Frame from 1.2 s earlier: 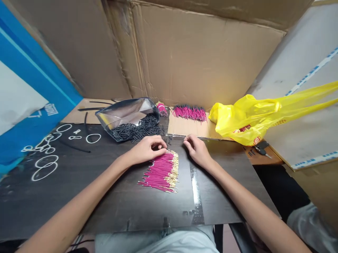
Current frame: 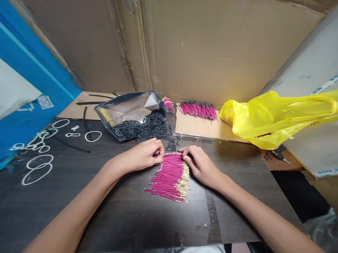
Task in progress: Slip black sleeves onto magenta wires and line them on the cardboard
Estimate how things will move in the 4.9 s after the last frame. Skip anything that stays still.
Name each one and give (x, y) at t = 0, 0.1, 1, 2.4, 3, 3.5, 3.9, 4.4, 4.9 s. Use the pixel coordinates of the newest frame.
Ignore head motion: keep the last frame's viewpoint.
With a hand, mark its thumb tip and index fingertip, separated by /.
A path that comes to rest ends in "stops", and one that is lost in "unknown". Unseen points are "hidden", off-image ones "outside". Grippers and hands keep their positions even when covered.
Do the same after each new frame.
small bunch of magenta wires: (167, 153) (167, 153) (173, 152) (176, 155) (178, 158) (178, 161) (178, 162) (178, 162) (165, 137)
few short black sleeves: hidden hidden (189, 156) (186, 156) (185, 157) (181, 162) (181, 162) (182, 162) hidden
left hand: (162, 157)/(162, 157) (162, 157)/(161, 158) (172, 154)/(169, 158) (178, 157)/(178, 159) (179, 160)/(179, 161) (178, 162)/(179, 164) (179, 162)/(181, 164) (180, 163)/(183, 162) (168, 138)/(166, 144)
right hand: (185, 157)/(185, 160) (185, 159)/(185, 162) (194, 159)/(190, 159) (189, 158)/(187, 159) (189, 157)/(188, 160) (185, 163)/(185, 164) (183, 163)/(185, 164) (181, 167)/(184, 163) (185, 147)/(184, 146)

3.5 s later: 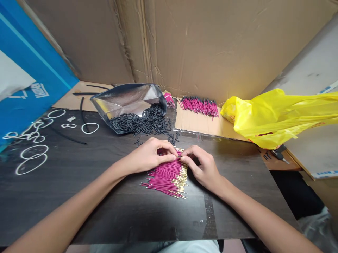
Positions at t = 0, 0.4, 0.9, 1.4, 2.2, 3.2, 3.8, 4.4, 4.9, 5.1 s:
small bunch of magenta wires: (176, 157) (176, 158) (177, 158) (163, 132) (166, 142) (170, 145) (167, 136) (168, 138) (168, 140) (169, 141)
left hand: (177, 158)/(178, 159) (177, 158)/(179, 160) (178, 159)/(181, 158) (167, 133)/(165, 139) (170, 142)/(166, 147) (171, 145)/(167, 150) (167, 135)/(165, 141) (169, 137)/(166, 143) (169, 138)/(166, 145) (170, 139)/(167, 146)
right hand: (183, 159)/(183, 160) (181, 159)/(183, 160) (179, 163)/(182, 159) (184, 143)/(183, 142) (181, 140)/(180, 144) (176, 144)/(178, 147) (182, 138)/(176, 134) (182, 140)/(182, 140) (178, 142)/(174, 143) (180, 142)/(175, 140)

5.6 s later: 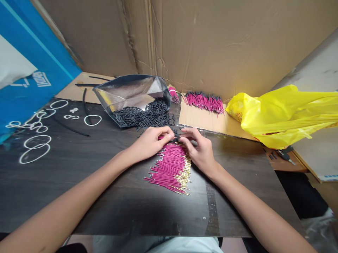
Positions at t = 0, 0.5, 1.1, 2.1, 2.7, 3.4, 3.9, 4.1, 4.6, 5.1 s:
small bunch of magenta wires: (174, 137) (175, 137) (176, 137) (194, 109) (204, 101) hidden hidden hidden hidden hidden
left hand: (175, 136)/(172, 143) (176, 138)/(172, 145) (177, 139)/(173, 146) (170, 128)/(173, 124) (162, 127)/(168, 130) (175, 146)/(174, 146) (170, 142)/(172, 145) (170, 142)/(168, 144) (171, 148)/(165, 148) (172, 141)/(168, 148)
right hand: (182, 139)/(180, 133) (182, 140)/(180, 134) (183, 137)/(181, 139) (193, 116)/(192, 120) (206, 95)/(206, 99) (181, 131)/(181, 132) (191, 139)/(190, 144) (192, 146)/(190, 151) (193, 145)/(193, 149) (195, 144)/(194, 149)

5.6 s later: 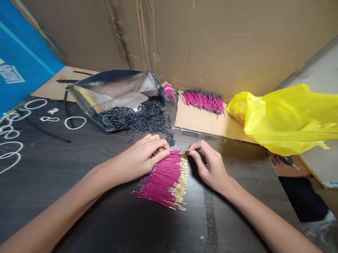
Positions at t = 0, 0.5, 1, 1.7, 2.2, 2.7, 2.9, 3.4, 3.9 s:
small bunch of magenta wires: (173, 150) (172, 137) (176, 143) (178, 143) (177, 139) (178, 143) (178, 144) (176, 148) (175, 147)
few short black sleeves: (187, 153) (188, 150) (190, 146) (185, 155) (184, 155) (182, 156) (183, 156) (181, 158) (180, 159)
left hand: (170, 152)/(167, 157) (168, 138)/(166, 145) (171, 145)/(173, 145) (175, 147)/(177, 147) (172, 143)/(175, 141) (174, 147)/(178, 148) (174, 148)/(172, 157) (175, 151)/(178, 148) (175, 149)/(177, 151)
right hand: (192, 152)/(191, 155) (193, 153)/(188, 151) (194, 150)/(189, 140) (189, 157)/(193, 131) (189, 158)/(190, 133) (188, 160)/(188, 135) (188, 159)/(192, 133) (185, 161)/(184, 137) (185, 162)/(186, 137)

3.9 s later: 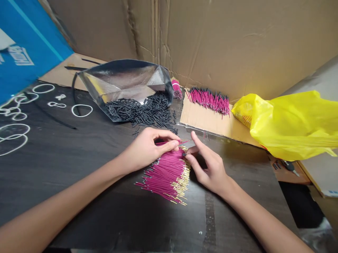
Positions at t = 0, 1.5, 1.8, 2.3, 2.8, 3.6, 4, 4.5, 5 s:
small bunch of magenta wires: (180, 143) (178, 147) (179, 149) (179, 150) (179, 151) (179, 152) (180, 152) (180, 154) (182, 156)
left hand: (181, 144)/(181, 146) (184, 146)/(180, 152) (182, 148)/(180, 155) (183, 153)/(181, 159) (183, 154)/(182, 159) (181, 155)/(179, 161) (183, 154)/(180, 160) (182, 157)/(179, 161) (184, 157)/(180, 163)
right hand: (189, 158)/(193, 133) (186, 163)/(185, 137) (191, 157)/(192, 134) (192, 156)/(192, 136) (193, 156)/(191, 138) (192, 156)/(190, 142) (193, 156)/(191, 142) (189, 159)/(186, 148) (188, 160)/(190, 160)

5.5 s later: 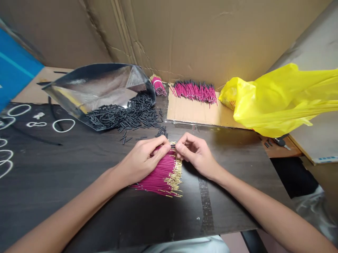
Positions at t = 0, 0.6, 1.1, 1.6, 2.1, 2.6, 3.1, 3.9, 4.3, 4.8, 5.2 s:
small bunch of magenta wires: (170, 146) (168, 146) (169, 146) (170, 149) (168, 144) (148, 123) (148, 124) (156, 136) (163, 143) stops
few short black sleeves: hidden hidden hidden hidden hidden hidden hidden (174, 137) (173, 141) (173, 144) (173, 145)
left hand: (170, 146)/(164, 156) (167, 147)/(162, 157) (168, 148)/(163, 159) (170, 149)/(168, 158) (169, 145)/(164, 155) (145, 124)/(148, 131) (146, 124)/(149, 131) (158, 136)/(155, 144) (161, 143)/(157, 152) stops
right hand: (175, 148)/(180, 153) (176, 148)/(177, 150) (176, 145)/(176, 151) (178, 148)/(174, 148) (179, 148)/(175, 143) (174, 133)/(167, 132) (171, 136)/(169, 136) (176, 140)/(175, 142) (175, 144)/(178, 147) (174, 148)/(177, 149) (175, 148)/(177, 149)

